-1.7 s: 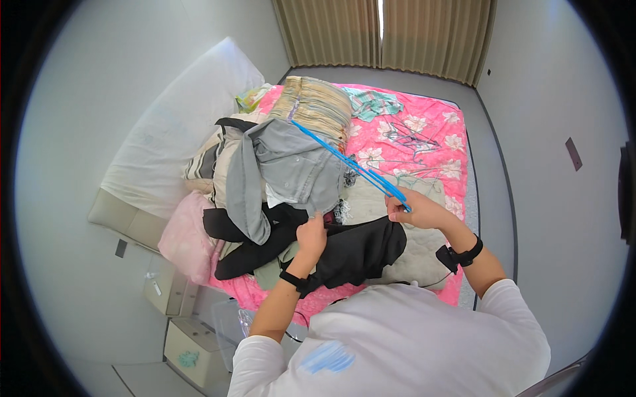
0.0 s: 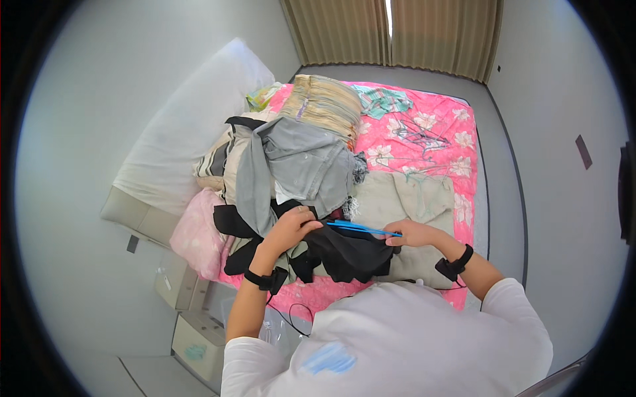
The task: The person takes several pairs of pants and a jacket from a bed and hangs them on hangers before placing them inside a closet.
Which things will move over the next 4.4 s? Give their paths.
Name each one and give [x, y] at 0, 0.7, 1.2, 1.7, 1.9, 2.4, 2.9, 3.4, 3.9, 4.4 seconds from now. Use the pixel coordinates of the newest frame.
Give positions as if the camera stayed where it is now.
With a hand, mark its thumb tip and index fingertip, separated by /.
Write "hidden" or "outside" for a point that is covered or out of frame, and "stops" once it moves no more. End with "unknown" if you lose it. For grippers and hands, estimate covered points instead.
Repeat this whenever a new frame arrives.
blue hanger: [348, 226] [316, 219] [335, 213] [291, 235] [307, 224] [298, 215] [268, 340] outside hidden hidden
black long-sleeved top: [348, 255] [329, 258] [310, 262] [313, 265] [314, 257] [315, 255] [306, 379] outside hidden hidden
left hand: [319, 227]/[312, 224] [273, 229]/[267, 234] [283, 227]/[276, 231] [247, 249]/[240, 250] [268, 242]/[260, 245] [253, 238]/[246, 243] [206, 381]/[207, 375] unknown
right hand: [388, 246]/[388, 242] [383, 241]/[377, 219] [322, 255]/[320, 236] [379, 229]/[368, 225] [360, 214]/[354, 208] [363, 213]/[369, 206] [393, 316]/[384, 302] outside unknown

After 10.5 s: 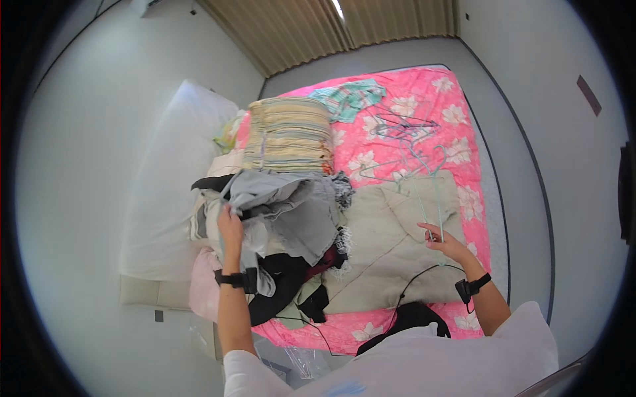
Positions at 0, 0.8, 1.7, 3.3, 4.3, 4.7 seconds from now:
mint plastic hanger: [427, 198] [374, 203] [441, 166] [315, 236] [382, 300] [428, 283]
gray jacket: [283, 210] [324, 330] [402, 275] stops
gray sweatpants: hidden [249, 258] [311, 200] [379, 280] [391, 283] [379, 266]
left hand: [233, 213]/[231, 204] [346, 240]/[347, 217] [326, 238]/[328, 243] [310, 245]/[308, 231] [408, 284]/[408, 273] [359, 266]/[355, 260]
right hand: [428, 249]/[422, 224] [395, 248]/[395, 237] [454, 211]/[455, 207] [426, 281]/[421, 258] [454, 324]/[447, 312] [478, 307]/[475, 293]

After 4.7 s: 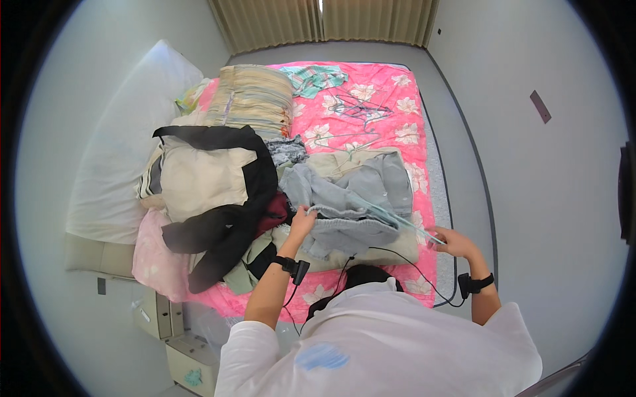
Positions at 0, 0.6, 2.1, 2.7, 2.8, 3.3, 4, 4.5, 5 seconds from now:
mint plastic hanger: [388, 216] [376, 228] [129, 332] outside outside outside hidden hidden hidden
gray sweatpants: [333, 216] [336, 215] [205, 313] [248, 388] [270, 394] outside outside outside outside
left hand: [315, 213]/[310, 209] [337, 224]/[336, 207] [137, 372]/[119, 360] outside outside outside unknown
right hand: [435, 247]/[430, 236] [434, 248]/[425, 241] [286, 232]/[277, 231] [284, 343]/[281, 341] [299, 360]/[295, 360] outside outside unknown

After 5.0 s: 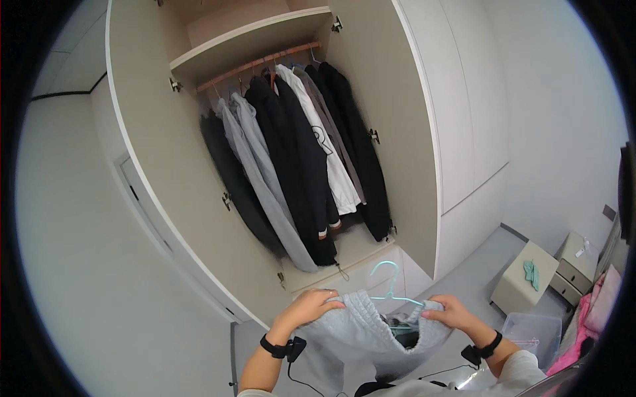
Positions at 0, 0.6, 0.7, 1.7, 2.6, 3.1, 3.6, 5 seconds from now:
mint plastic hanger: [392, 297] [447, 292] [452, 291] [533, 254] [526, 190] [528, 196] [522, 207] [409, 47]
gray sweatpants: [373, 335] [433, 307] [437, 306] [519, 265] [525, 204] [524, 208] [515, 213] [421, 120]
closet door: [450, 109] [450, 109] [450, 109] [450, 109] hidden hidden [378, 129] [348, 93]
left hand: [343, 306]/[337, 301] [391, 282]/[393, 277] [396, 281]/[398, 276] [457, 232]/[451, 235] [446, 215]/[451, 222] [463, 223]/[466, 229] [418, 242]/[423, 240] [442, 207]/[424, 203]
right hand: [422, 318]/[423, 312] [471, 312]/[475, 309] [473, 313]/[477, 311] [543, 279]/[545, 279] [537, 218]/[539, 221] [535, 219]/[538, 223] [540, 226]/[542, 227] [416, 62]/[415, 64]

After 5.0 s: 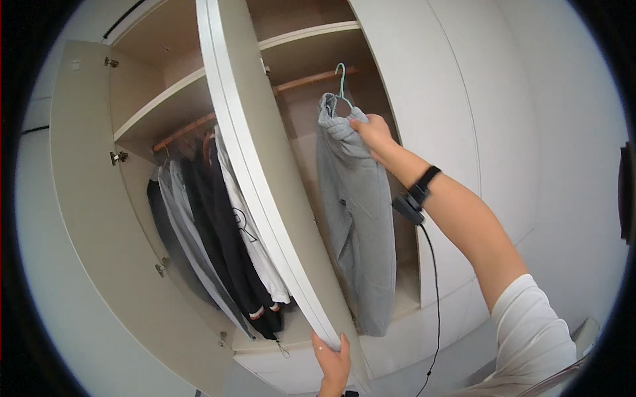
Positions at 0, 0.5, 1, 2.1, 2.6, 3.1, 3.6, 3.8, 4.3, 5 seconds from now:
mint plastic hanger: [342, 97] [293, 86] [293, 110] hidden hidden hidden hidden hidden hidden hidden
gray sweatpants: [356, 208] [321, 178] [325, 188] hidden hidden hidden hidden hidden hidden hidden
closet door: [273, 169] [238, 179] [189, 203] hidden hidden hidden hidden hidden hidden hidden
left hand: [343, 336]/[316, 327] [339, 356]/[312, 354] [337, 384]/[311, 385] outside unknown
right hand: [351, 120]/[357, 121] [297, 98]/[302, 97] [290, 130]/[300, 119] [201, 377]/[201, 379] unknown

